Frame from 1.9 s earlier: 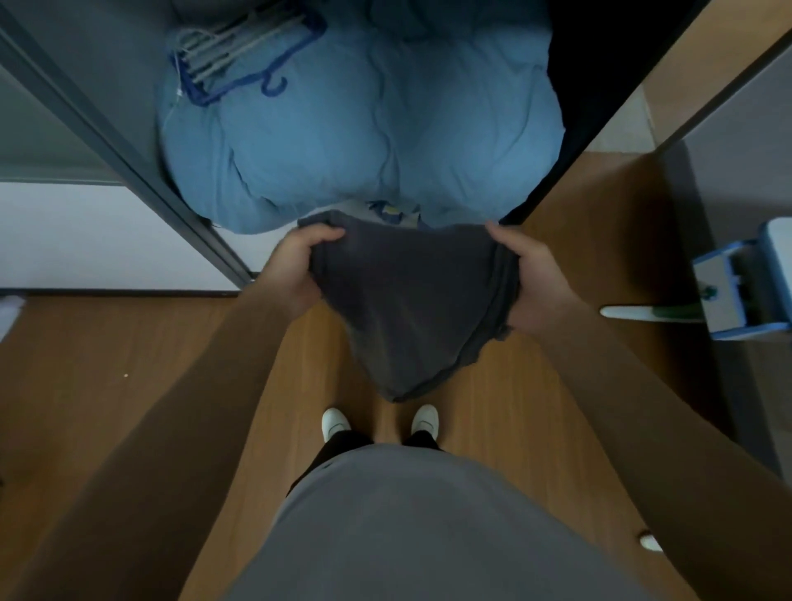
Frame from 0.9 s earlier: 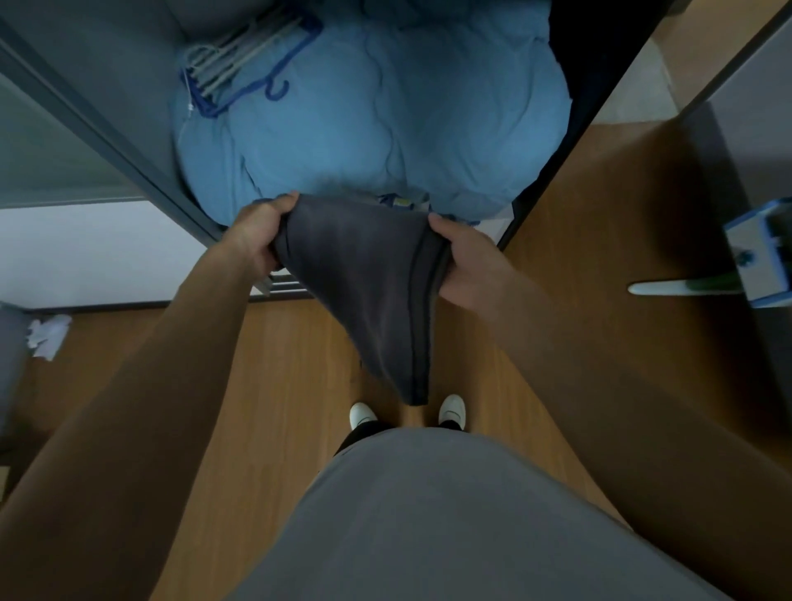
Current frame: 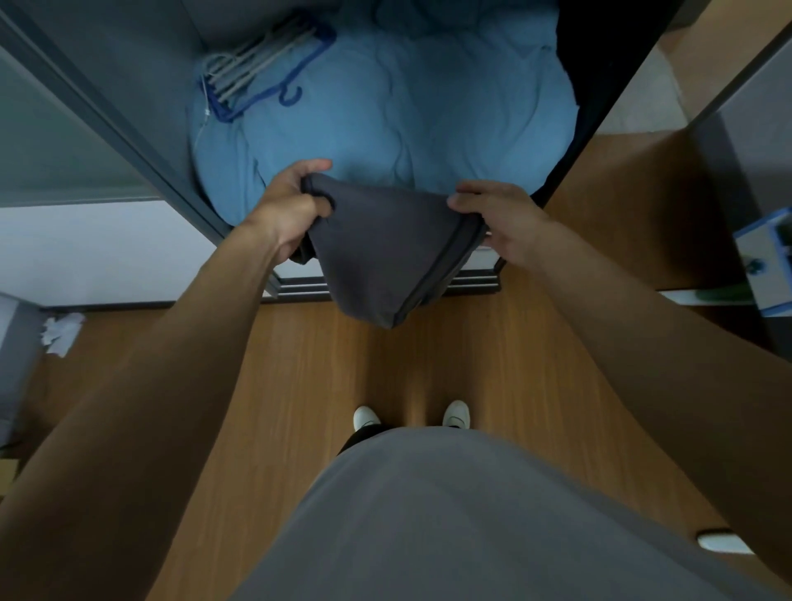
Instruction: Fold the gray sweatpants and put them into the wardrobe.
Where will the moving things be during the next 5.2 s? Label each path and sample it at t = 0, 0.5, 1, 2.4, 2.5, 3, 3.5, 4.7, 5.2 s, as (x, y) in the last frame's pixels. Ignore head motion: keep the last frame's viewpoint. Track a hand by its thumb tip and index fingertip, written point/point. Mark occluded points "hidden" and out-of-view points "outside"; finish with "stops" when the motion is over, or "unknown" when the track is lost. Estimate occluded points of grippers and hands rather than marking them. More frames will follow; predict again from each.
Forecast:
gray sweatpants: (387, 245) (396, 282) (376, 278) (351, 230) (354, 226) (341, 216) (314, 273) (281, 120) outside
left hand: (325, 215)/(332, 168) (344, 253)/(341, 216) (309, 251)/(291, 229) (271, 144)/(255, 150) (262, 186)/(268, 212) (286, 216)/(319, 239) (285, 218)/(298, 222) (232, 110)/(218, 75) outside
right hand: (446, 204)/(452, 189) (440, 249)/(425, 236) (439, 241)/(443, 238) (368, 178)/(341, 174) (372, 171)/(342, 167) (373, 145)/(339, 142) (347, 248)/(349, 242) (386, 142)/(380, 192) unknown

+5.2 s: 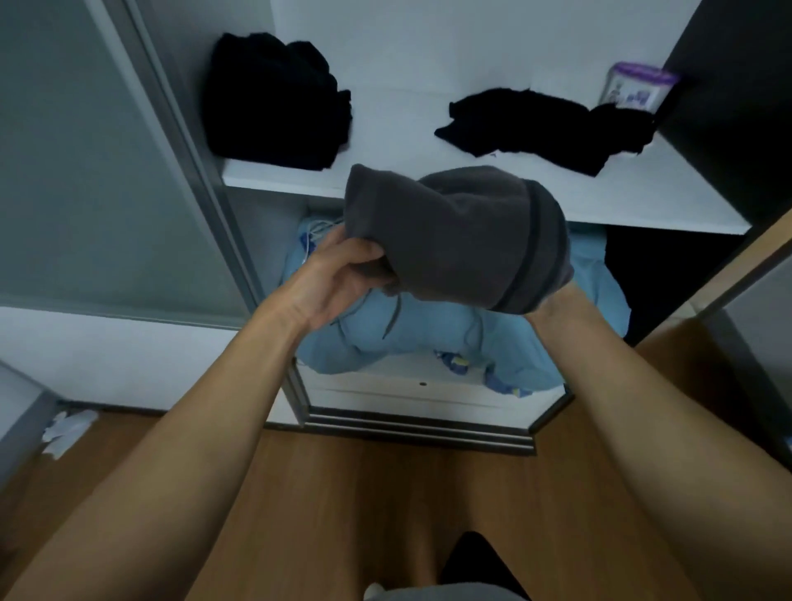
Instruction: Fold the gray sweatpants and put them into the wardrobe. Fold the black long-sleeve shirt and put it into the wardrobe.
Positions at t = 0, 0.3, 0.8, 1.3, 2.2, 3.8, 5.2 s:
gray sweatpants: (460, 238) (424, 128) (388, 36) (396, 165) (362, 156) stops
black long-sleeve shirt: (544, 128) (544, 128) (544, 128) (544, 128) (523, 105) (590, 260) (584, 470)
left hand: (386, 251)/(396, 228) (368, 94)/(371, 101) (349, 16)/(347, 16) (386, 107)/(380, 89) (477, 116)/(474, 126) (583, 271)/(560, 269) (569, 457)/(562, 438)

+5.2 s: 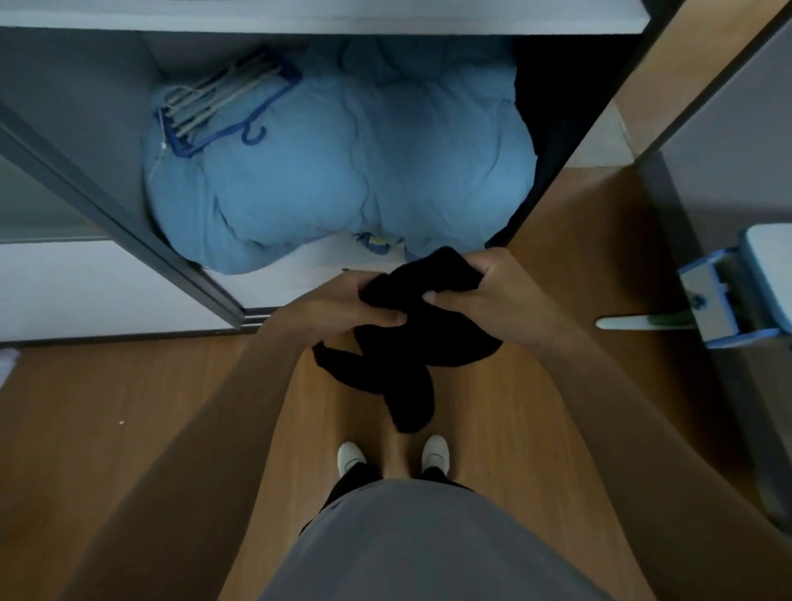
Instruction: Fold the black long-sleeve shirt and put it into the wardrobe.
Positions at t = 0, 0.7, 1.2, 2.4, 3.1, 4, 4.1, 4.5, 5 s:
black long-sleeve shirt: (411, 332) (453, 262) (414, 313) (396, 345) (427, 356) (413, 365) (425, 359) (436, 368) (436, 375)
left hand: (405, 321)/(406, 303) (365, 337)/(363, 335) (380, 278)/(389, 277) (343, 278)/(322, 294) (402, 395)/(391, 330) (426, 304)/(424, 302) (420, 314)/(408, 318) (401, 306)/(390, 325) (355, 340)/(353, 355)
right hand: (426, 294)/(430, 295) (508, 150)/(508, 137) (488, 261)/(496, 233) (468, 280)/(456, 288) (437, 261)/(421, 266) (444, 313)/(433, 320) (457, 303)/(437, 298) (447, 319)/(446, 318) (473, 314)/(470, 321)

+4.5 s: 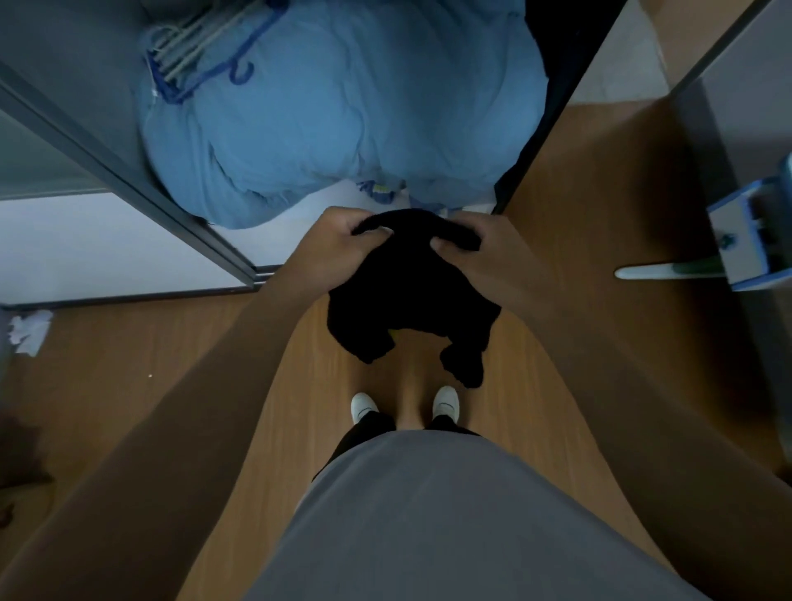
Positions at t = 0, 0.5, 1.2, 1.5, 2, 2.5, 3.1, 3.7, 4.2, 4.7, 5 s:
black long-sleeve shirt: (411, 285) (415, 297) (432, 286) (432, 294) (452, 308) (463, 277) (491, 302) (491, 278) (449, 265) (368, 275) (333, 263)
left hand: (384, 233)/(372, 250) (344, 275)/(342, 289) (342, 326)/(342, 307) (379, 261)/(377, 282) (431, 228)/(453, 240) (439, 228)/(448, 228) (488, 198)/(475, 191) (428, 252)/(433, 263) (397, 208)/(407, 218) (314, 225)/(321, 232) (299, 289)/(285, 295)
right hand: (430, 241)/(430, 242) (458, 235)/(454, 243) (532, 222)/(509, 219) (509, 225)/(511, 251) (455, 246)/(454, 255) (487, 261)/(463, 236) (488, 228)/(503, 227) (488, 187)/(480, 198) (468, 189)/(428, 192) (332, 190)/(360, 192) (278, 168)/(295, 172)

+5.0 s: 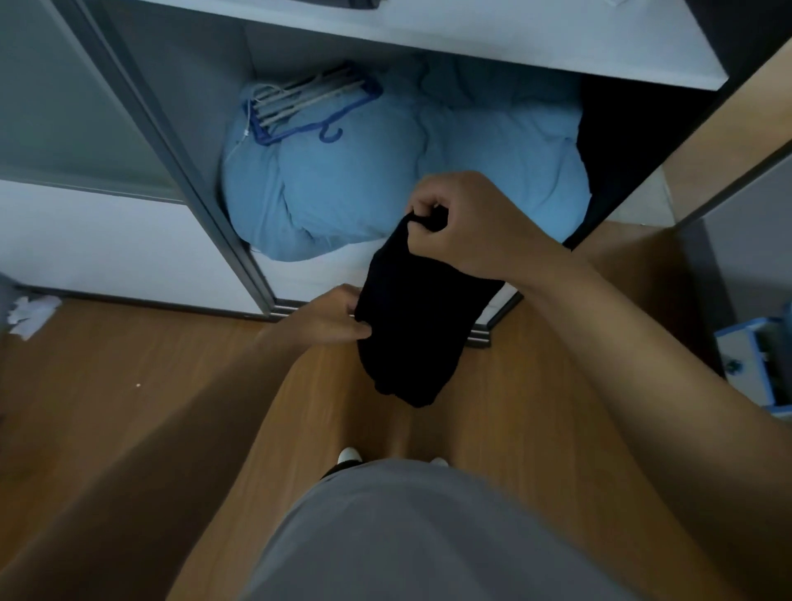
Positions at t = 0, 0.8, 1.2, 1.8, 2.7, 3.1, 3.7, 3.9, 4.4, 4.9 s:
black long-sleeve shirt: (421, 312) (362, 316) (349, 308) (369, 345) (350, 321) (369, 288) (354, 315) (356, 311) (354, 339) (366, 316)
left hand: (365, 329)/(352, 332) (244, 315)/(245, 305) (235, 285)/(252, 272) (279, 283)/(294, 285) (331, 287)/(341, 302) (335, 283)/(347, 290) (331, 230)/(340, 248) (321, 238)/(343, 259) (313, 293)/(336, 299) (330, 272)/(331, 265)
right hand: (414, 225)/(437, 232) (422, 250)/(398, 232) (415, 249)/(400, 264) (349, 304)/(365, 309) (391, 321)/(411, 296) (418, 202)/(408, 215) (413, 274)/(419, 309) (417, 275)/(410, 270) (371, 268)/(372, 274) (431, 298)/(425, 288)

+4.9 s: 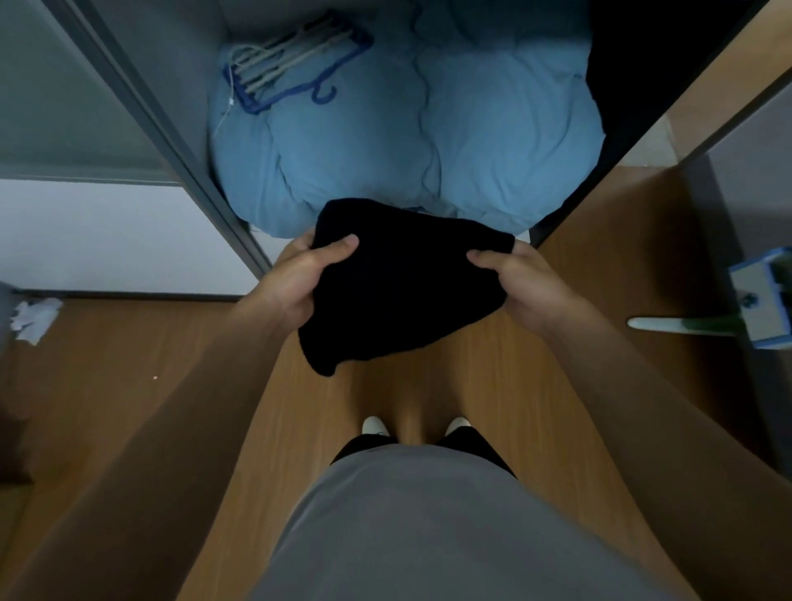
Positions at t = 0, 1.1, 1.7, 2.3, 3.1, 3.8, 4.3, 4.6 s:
black long-sleeve shirt: (398, 280) (392, 284) (422, 272) (378, 239) (382, 15) outside outside outside
left hand: (359, 237)/(356, 231) (337, 213)/(344, 211) (385, 255)/(391, 244) (353, 177)/(357, 182) (332, 65)/(331, 49) outside outside outside
right hand: (465, 255)/(457, 245) (420, 274)/(468, 271) (446, 188)/(428, 183) (424, 216)/(423, 215) outside outside outside outside

